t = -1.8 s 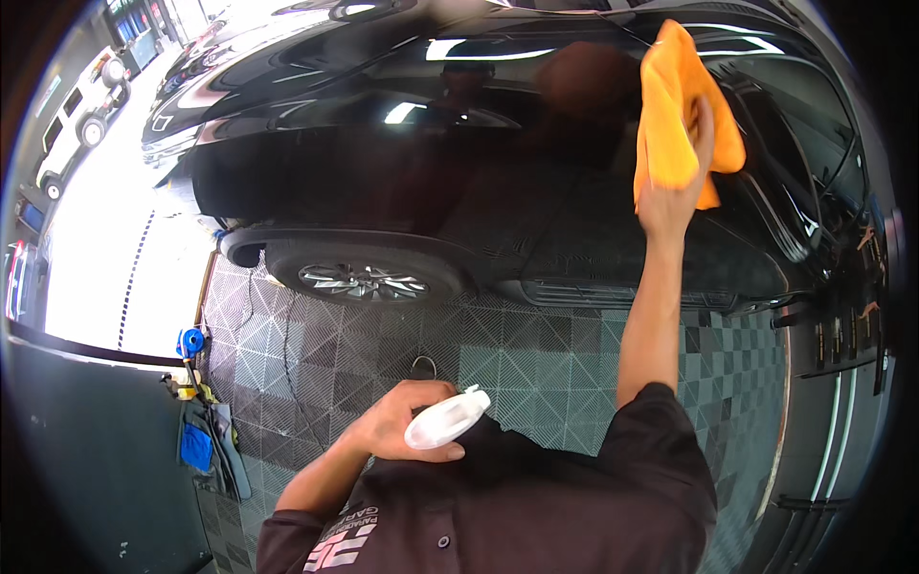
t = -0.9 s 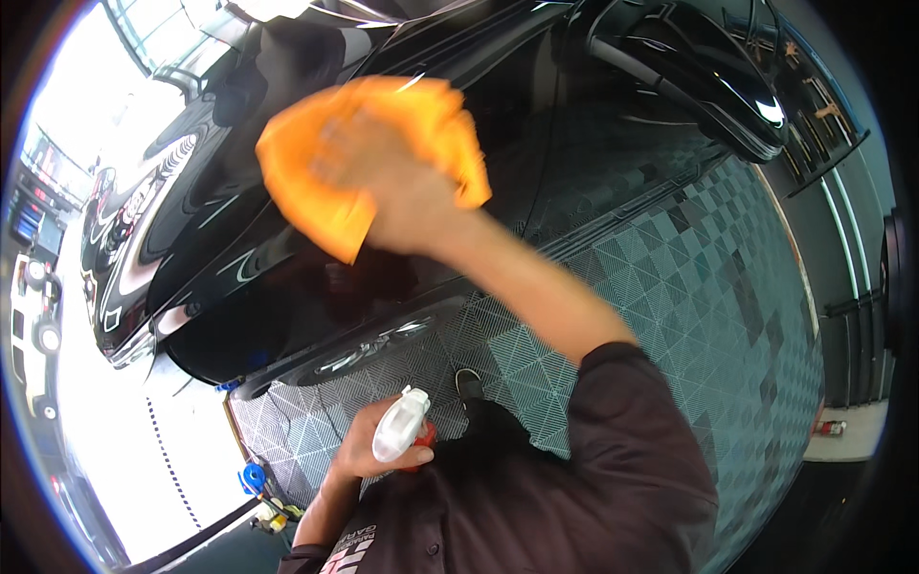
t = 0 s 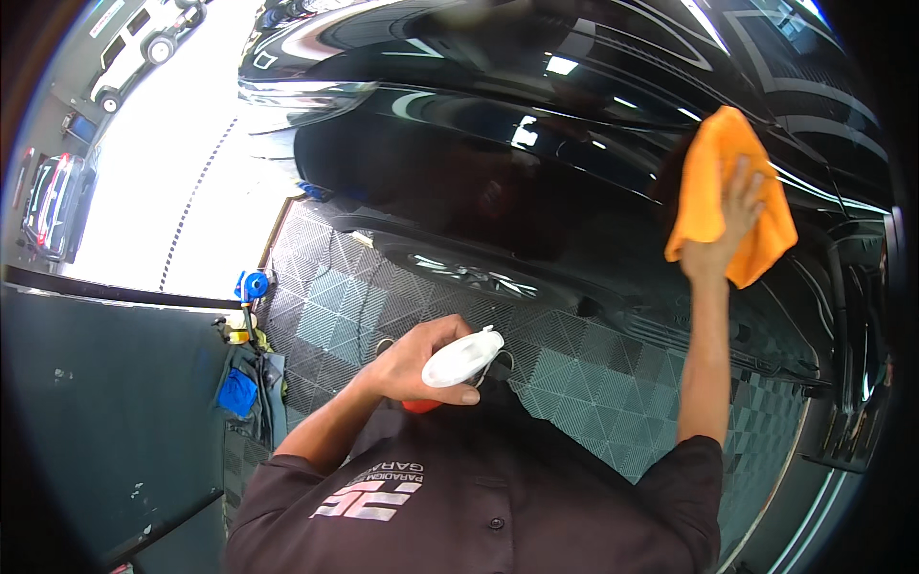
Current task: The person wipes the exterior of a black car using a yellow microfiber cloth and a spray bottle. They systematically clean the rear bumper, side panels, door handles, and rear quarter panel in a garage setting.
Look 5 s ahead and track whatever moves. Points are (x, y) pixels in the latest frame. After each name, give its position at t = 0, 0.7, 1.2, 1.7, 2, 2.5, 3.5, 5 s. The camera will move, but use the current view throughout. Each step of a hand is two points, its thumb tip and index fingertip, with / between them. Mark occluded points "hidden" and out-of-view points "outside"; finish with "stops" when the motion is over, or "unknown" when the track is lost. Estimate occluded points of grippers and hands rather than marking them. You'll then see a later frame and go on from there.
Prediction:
yellow microfiber cloth: (729, 195) (457, 138) (688, 228) (716, 243) (604, 220) (569, 221) (713, 256) (672, 279)
red spray bottle with white trigger: (454, 367) (395, 390) (443, 425) (488, 430) (488, 432) (490, 433) (485, 432) (464, 437)
left hand: (474, 399)/(465, 354) (409, 408)/(400, 345) (457, 438)/(447, 378) (500, 453)/(508, 394) (502, 453)/(510, 394) (505, 455)/(511, 392) (500, 457)/(506, 390) (479, 460)/(481, 396)
right hand: (692, 195)/(714, 154) (413, 180)/(386, 132) (650, 228)/(665, 201) (685, 246)/(704, 218) (553, 235)/(566, 195) (523, 237)/(533, 201) (677, 251)/(700, 232) (623, 283)/(644, 262)

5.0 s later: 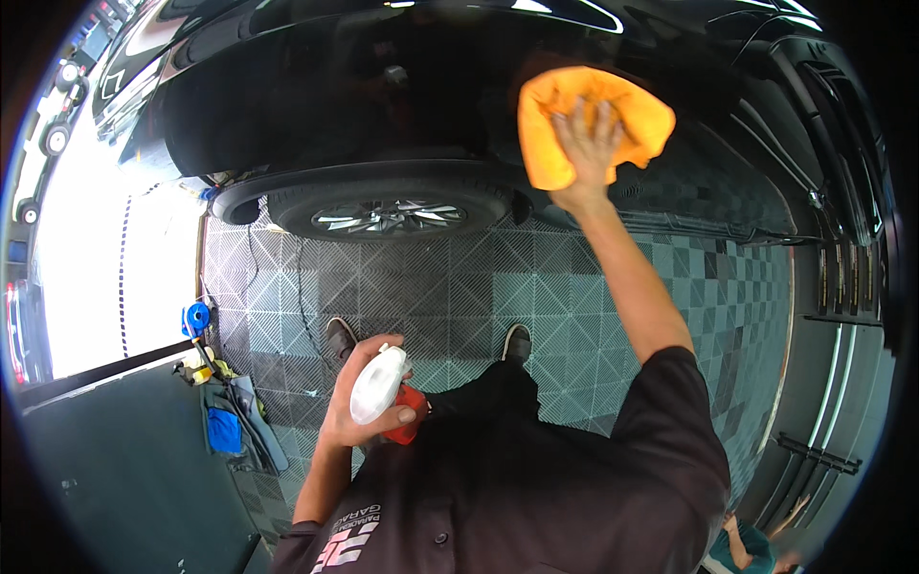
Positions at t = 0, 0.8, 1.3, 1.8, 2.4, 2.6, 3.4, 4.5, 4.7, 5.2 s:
yellow microfiber cloth: (592, 122) (388, 133) (614, 117) (470, 124) (548, 117) (625, 115) (371, 158) (699, 70) (738, 150) (714, 175)
red spray bottle with white trigger: (388, 396) (384, 391) (380, 394) (359, 384) (356, 381) (354, 380) (325, 397) (606, 349) (603, 320) (644, 234)
left hand: (414, 420)/(396, 337) (414, 415)/(396, 335) (408, 418)/(391, 338) (387, 414)/(370, 332) (388, 412)/(374, 333) (381, 408)/(367, 333) (341, 417)/(328, 350) (623, 386)/(610, 317) (616, 354)/(606, 283) (655, 279)/(653, 239)
right hand: (533, 148)/(547, 111) (363, 176)/(327, 148) (569, 112)/(618, 93) (420, 144)/(449, 98) (508, 125)/(544, 90) (588, 110)/(637, 89) (341, 186)/(317, 157) (667, 76)/(690, 38) (731, 117)/(764, 125) (735, 185)/(726, 169)

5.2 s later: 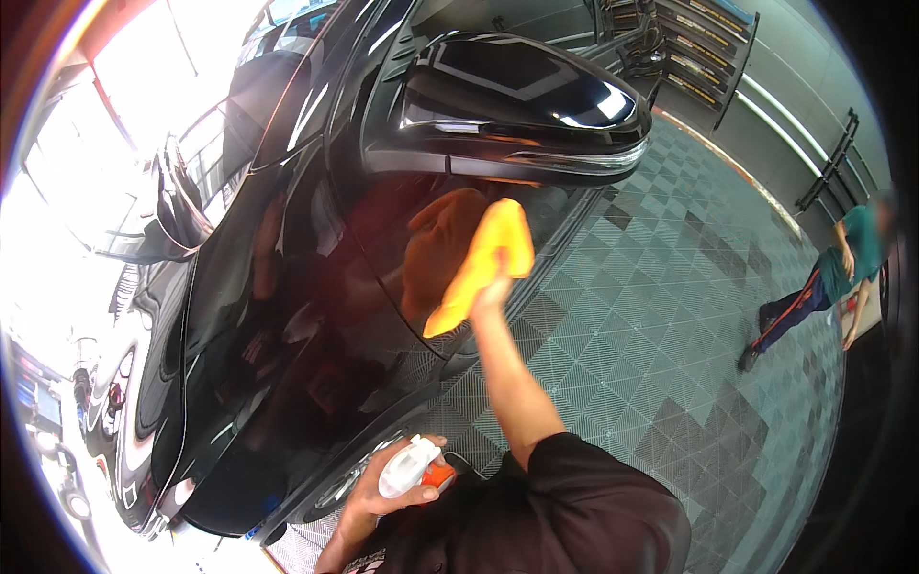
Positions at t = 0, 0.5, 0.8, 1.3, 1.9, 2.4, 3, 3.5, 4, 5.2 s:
yellow microfiber cloth: (485, 264) (579, 122) (422, 116) (613, 140) (407, 271) (458, 242) (547, 150) (364, 349) (482, 230) (413, 287)
red spray bottle with white trigger: (418, 469) (416, 455) (430, 455) (407, 464) (404, 469) (448, 431) (494, 416) (464, 447) stops
left hand: (437, 498)/(440, 445) (433, 483)/(446, 436) (442, 487)/(462, 441) (429, 494)/(440, 448) (419, 501)/(431, 457) (468, 461)/(471, 417) (517, 445)/(514, 398) (474, 484)/(476, 440) (482, 474)/(482, 434) (475, 477)/(476, 441)
right hand: (505, 249)/(492, 239) (537, 122)/(536, 68) (353, 151)/(364, 131) (605, 143)/(619, 114) (359, 289)/(389, 250) (382, 204)/(395, 170) (534, 117)/(553, 100) (342, 379)/(335, 349) (455, 227)/(478, 208) (407, 273)/(423, 246)

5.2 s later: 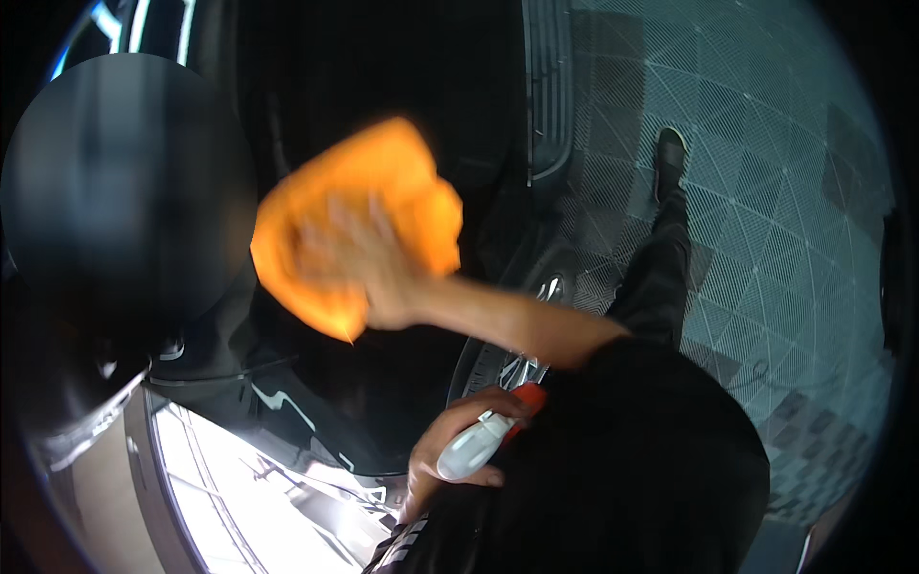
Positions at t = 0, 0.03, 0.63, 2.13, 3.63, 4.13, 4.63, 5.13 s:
yellow microfiber cloth: (359, 227) (378, 264) (496, 102) (175, 62) hidden hidden hidden hidden
red spray bottle with white trigger: (488, 436) (491, 434) (515, 426) (531, 267) outside hidden hidden hidden
left hand: (498, 491)/(523, 412) (499, 492)/(526, 412) (517, 488)/(543, 406) (652, 406)/(621, 162) outside unknown
right hand: (340, 220)/(322, 177) (352, 271)/(326, 233) (469, 99)/(487, 69) (161, 115)/(121, 117) unknown

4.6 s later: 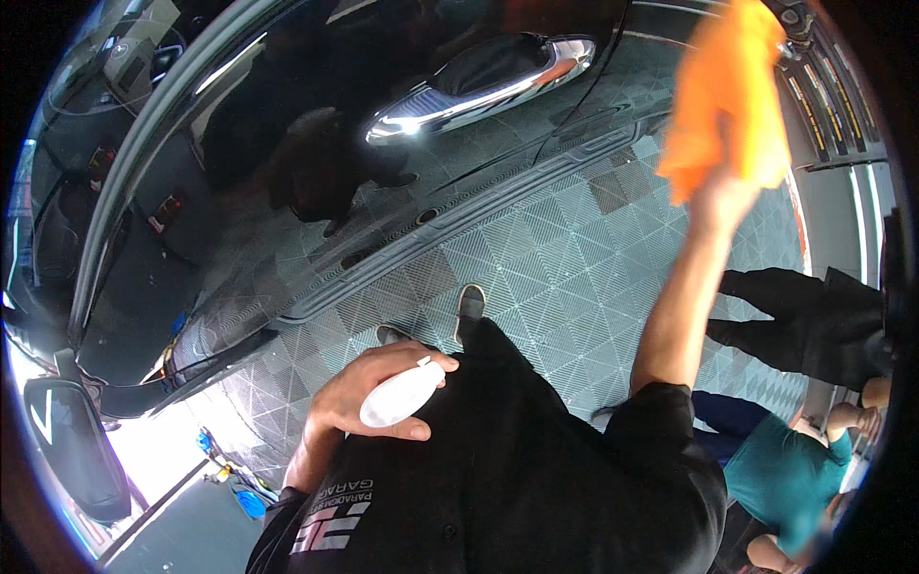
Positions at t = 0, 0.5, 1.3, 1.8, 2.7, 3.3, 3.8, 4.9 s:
yellow microfiber cloth: (727, 98) (618, 10) (679, 18) (683, 34) (631, 61) (608, 50) (561, 31) (629, 64)
red spray bottle with white trigger: (402, 395) (409, 394) (378, 376) (387, 379) (344, 358) (387, 347) (382, 352) (349, 368)
left hand: (428, 442)/(449, 366) (442, 437)/(452, 360) (426, 421)/(419, 320) (414, 423)/(416, 335) (352, 404)/(377, 327) (404, 399)/(431, 323) (390, 398)/(417, 329) (364, 412)/(384, 344)
right hand: (703, 118)/(718, 93) outside (618, 9)/outside (645, 32)/(646, 12) (619, 36)/(620, 7) (590, 43)/(598, 11) (504, 23)/outside (652, 11)/(642, 15)

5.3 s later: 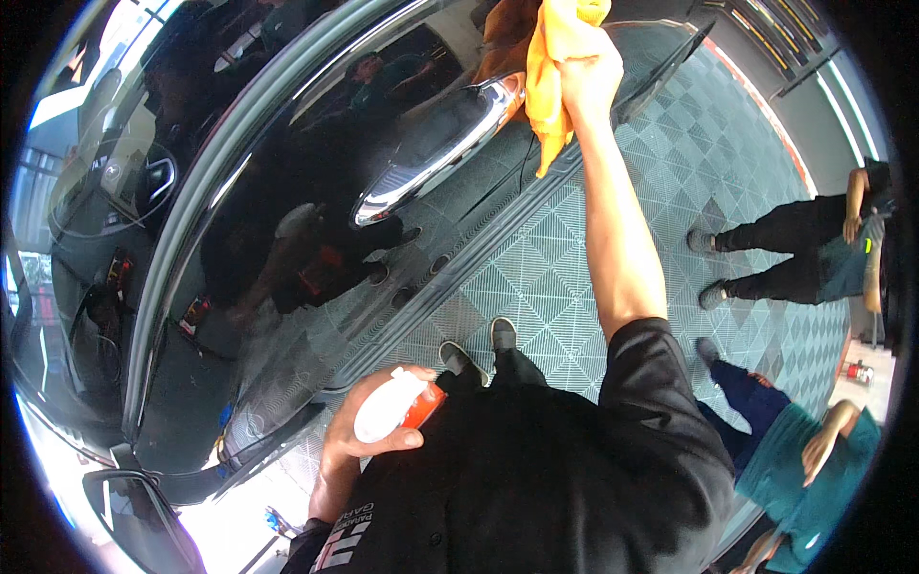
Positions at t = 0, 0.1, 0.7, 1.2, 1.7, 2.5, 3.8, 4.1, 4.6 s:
yellow microfiber cloth: (557, 65) (510, 60) (496, 64) (434, 96) (437, 211) (493, 158) (610, 229) (660, 262) (750, 266)
red spray bottle with white trigger: (399, 406) (399, 405) (401, 406) (412, 413) (394, 431) (409, 386) (717, 377) (743, 401) (794, 356)
left hand: (423, 444)/(429, 378) (426, 441)/(430, 377) (421, 444)/(430, 378) (436, 458)/(453, 393) (413, 475)/(420, 405) (409, 422)/(417, 373) (672, 361)/(678, 296) (669, 325)/(657, 293) (795, 220)/(775, 209)
right hand: (549, 32)/(553, 24) (516, 23)/(524, 11) (469, 60)/(493, 41) (395, 112)/(399, 80) (426, 238)/(419, 211) (466, 145)/(490, 127) (644, 206)/(610, 195) (675, 234)/(647, 227) (736, 261)/(731, 244)

